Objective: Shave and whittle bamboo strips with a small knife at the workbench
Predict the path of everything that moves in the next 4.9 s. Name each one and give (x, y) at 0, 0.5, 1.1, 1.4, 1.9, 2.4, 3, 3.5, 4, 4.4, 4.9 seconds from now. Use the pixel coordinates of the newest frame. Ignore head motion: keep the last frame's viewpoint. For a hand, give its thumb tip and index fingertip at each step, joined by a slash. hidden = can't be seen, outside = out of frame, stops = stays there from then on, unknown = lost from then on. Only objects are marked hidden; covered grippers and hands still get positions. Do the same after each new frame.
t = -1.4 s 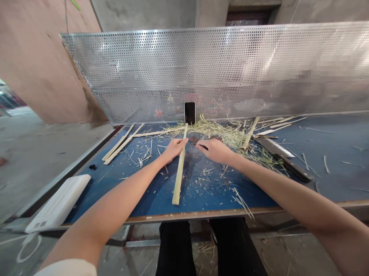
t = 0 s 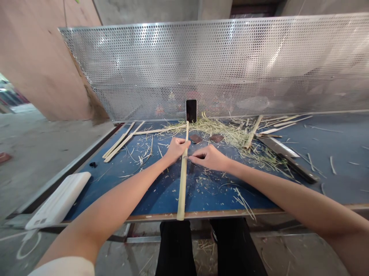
small red-handled knife: (192, 158) (192, 156) (191, 157) (190, 161) (190, 156) (190, 158) (190, 158) (189, 157) (186, 165) (188, 168) (191, 155)
left hand: (191, 142)/(184, 150) (192, 141)/(187, 150) (192, 142)/(187, 151) (191, 141)/(186, 150) (190, 140)/(187, 149) (190, 140)/(187, 149) (191, 141)/(187, 150) (190, 136)/(185, 147) (188, 133)/(184, 145) (189, 135)/(186, 146) (188, 135)/(190, 138)
right hand: (190, 158)/(203, 163) (190, 156)/(203, 163) (190, 157)/(204, 161) (189, 161)/(201, 167) (189, 156)/(201, 162) (188, 159)/(202, 163) (189, 159)/(201, 165) (188, 159)/(199, 166) (185, 164)/(194, 172) (187, 170)/(189, 176) (190, 156)/(194, 159)

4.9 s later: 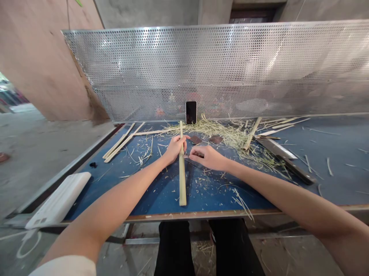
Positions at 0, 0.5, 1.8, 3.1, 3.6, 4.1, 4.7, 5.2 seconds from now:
long flat bamboo strip: (182, 161) (180, 160) (179, 163) (179, 163) (178, 164) (174, 158) (176, 158) (179, 162)
small red-handled knife: (191, 156) (189, 157) (186, 156) (187, 158) (185, 163) (182, 174) (185, 179) (193, 154)
left hand: (188, 137)/(189, 139) (185, 134)/(182, 141) (188, 135)/(182, 144) (189, 136)/(182, 145) (188, 135)/(180, 144) (181, 131)/(175, 140) (181, 130)/(179, 140) (182, 133)/(187, 145)
right hand: (190, 157)/(193, 160) (190, 158)/(190, 160) (187, 158)/(188, 165) (187, 159)/(192, 168) (185, 164)/(192, 173) (181, 176)/(188, 184) (188, 179)/(184, 179) (193, 154)/(193, 159)

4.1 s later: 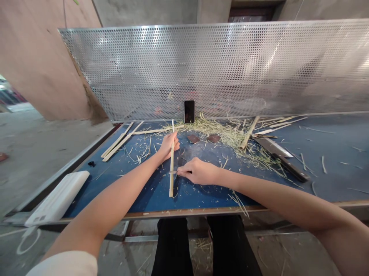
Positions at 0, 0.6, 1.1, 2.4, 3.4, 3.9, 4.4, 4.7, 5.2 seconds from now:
long flat bamboo strip: (172, 157) (174, 156) (177, 161) (179, 158) (179, 160) (187, 160) (185, 160) stops
small red-handled knife: (179, 172) (181, 177) (190, 153) (225, 144) stops
brown sandpaper piece: (193, 139) (193, 139) (193, 139) (192, 134) (182, 153) (185, 149) (184, 150) (182, 150) (181, 158)
left hand: (179, 130)/(173, 139) (178, 129)/(177, 139) (180, 132)/(184, 144) (183, 134)/(185, 137) stops
right hand: (179, 174)/(185, 182) (185, 177)/(181, 178) (190, 152)/(190, 158) (197, 139)/(197, 139) (181, 159)/(181, 161) (185, 156)/(186, 154) (185, 158)/(192, 164) (185, 155)/(185, 158) (183, 162)/(178, 162)

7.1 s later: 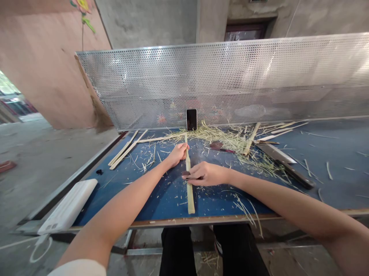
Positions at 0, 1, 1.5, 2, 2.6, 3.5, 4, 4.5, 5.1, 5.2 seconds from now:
long flat bamboo strip: (189, 170) (187, 170) (187, 169) (187, 170) (187, 169) (181, 164) (181, 165) (185, 166) stops
brown sandpaper piece: (186, 175) (187, 160) (185, 173) (185, 187) (196, 156) (202, 145) (201, 145) (185, 162) (185, 168) (186, 165)
left hand: (188, 141)/(188, 149) (187, 141)/(187, 148) (188, 141)/(187, 148) (187, 141)/(186, 148) (188, 141)/(186, 148) (181, 138)/(180, 144) (181, 139)/(181, 144) (184, 140)/(185, 145) (188, 143)/(186, 148) (189, 143)/(186, 148)
right hand: (189, 180)/(185, 182) (187, 169)/(190, 175) (186, 180)/(192, 185) (186, 189)/(191, 193) (192, 159)/(198, 167) (204, 138)/(200, 148) (204, 138)/(201, 149) (188, 168)/(184, 167) (186, 176)/(180, 178) (186, 175)/(180, 175)

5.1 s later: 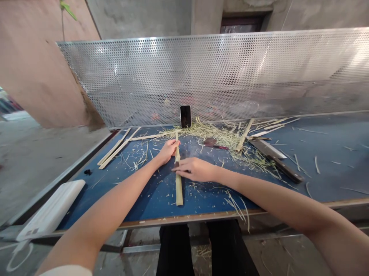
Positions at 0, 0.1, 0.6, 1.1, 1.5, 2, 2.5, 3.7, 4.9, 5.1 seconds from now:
long flat bamboo strip: (178, 165) (178, 165) (178, 166) (178, 167) (178, 166) (179, 166) (179, 166) (178, 162) (179, 150) (179, 150)
brown sandpaper piece: (177, 166) (178, 163) (176, 178) (177, 161) (177, 170) (177, 167) (176, 171) (176, 189) (179, 162) (178, 175)
right hand: (177, 175)/(172, 177) (178, 173)/(171, 174) (179, 180)/(171, 182) (180, 172)/(171, 174) (181, 177)/(172, 179) (180, 173)/(173, 177) (180, 177)/(172, 180) (176, 199)/(183, 201) (178, 176)/(177, 178) (178, 179)/(178, 182)

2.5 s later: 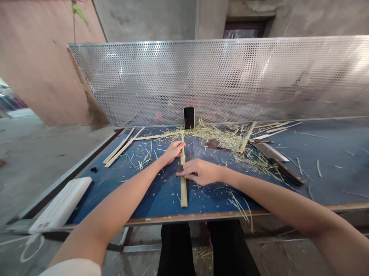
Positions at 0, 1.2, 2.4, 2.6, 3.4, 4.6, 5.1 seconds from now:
long flat bamboo strip: (183, 166) (182, 162) (183, 150) (183, 150) (175, 145) (171, 145) (166, 144)
brown sandpaper piece: (181, 170) (181, 188) (183, 162) (182, 174) (192, 178) (200, 166) (190, 165)
left hand: (187, 142)/(185, 147) (183, 139)/(181, 144) (187, 142)/(185, 145) (188, 142)/(186, 145) (174, 135)/(174, 136) (171, 136)/(172, 137) (164, 134)/(166, 134)
right hand: (185, 177)/(177, 179) (181, 197)/(188, 200) (183, 175)/(182, 178) (183, 179)/(182, 181) (188, 174)/(184, 181) (192, 161)/(198, 168) (184, 159)/(181, 162)

